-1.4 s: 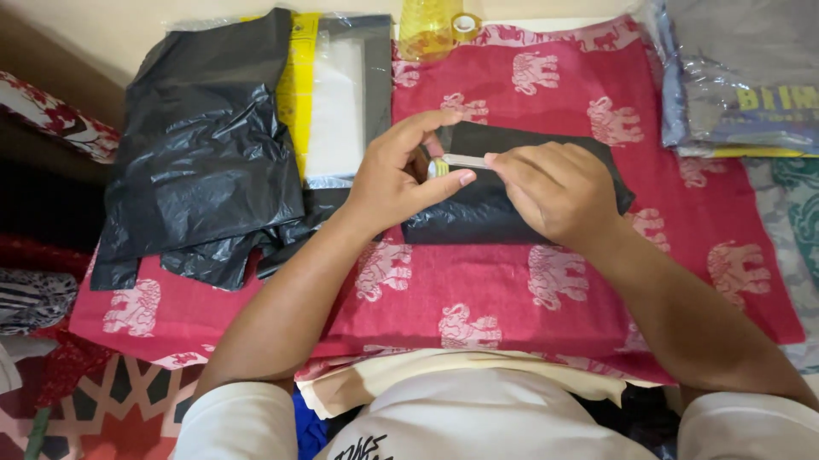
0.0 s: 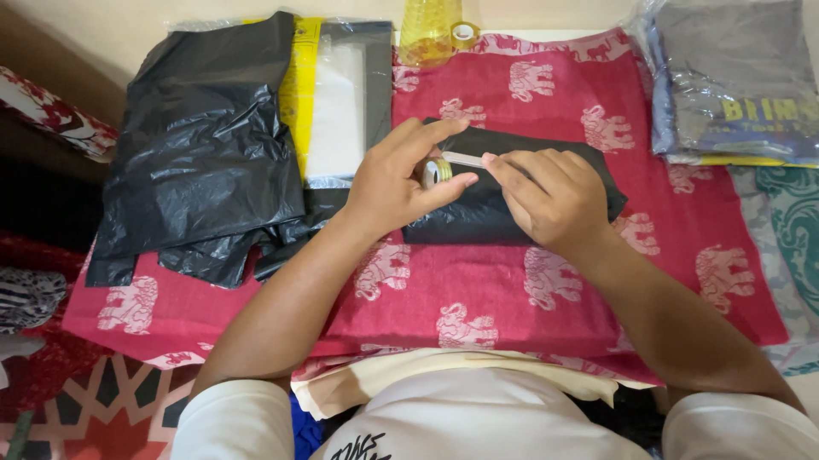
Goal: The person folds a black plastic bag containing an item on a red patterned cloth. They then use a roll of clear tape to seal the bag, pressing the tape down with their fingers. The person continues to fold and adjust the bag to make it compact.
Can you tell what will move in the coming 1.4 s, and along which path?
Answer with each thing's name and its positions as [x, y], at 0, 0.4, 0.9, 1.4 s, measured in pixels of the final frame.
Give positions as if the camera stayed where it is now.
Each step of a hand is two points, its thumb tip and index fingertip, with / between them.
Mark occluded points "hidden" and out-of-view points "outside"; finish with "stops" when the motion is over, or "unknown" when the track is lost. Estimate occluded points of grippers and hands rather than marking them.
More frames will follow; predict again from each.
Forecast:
silver and green utility knife: [477, 161] [482, 159] [469, 128] [384, 143]
left hand: [473, 181]/[465, 125] [471, 179]/[463, 121] [341, 167]/[314, 96] [398, 171]/[389, 68]
right hand: [501, 169]/[485, 157] [506, 164]/[491, 155] [489, 140]/[483, 118] [438, 76]/[414, 86]

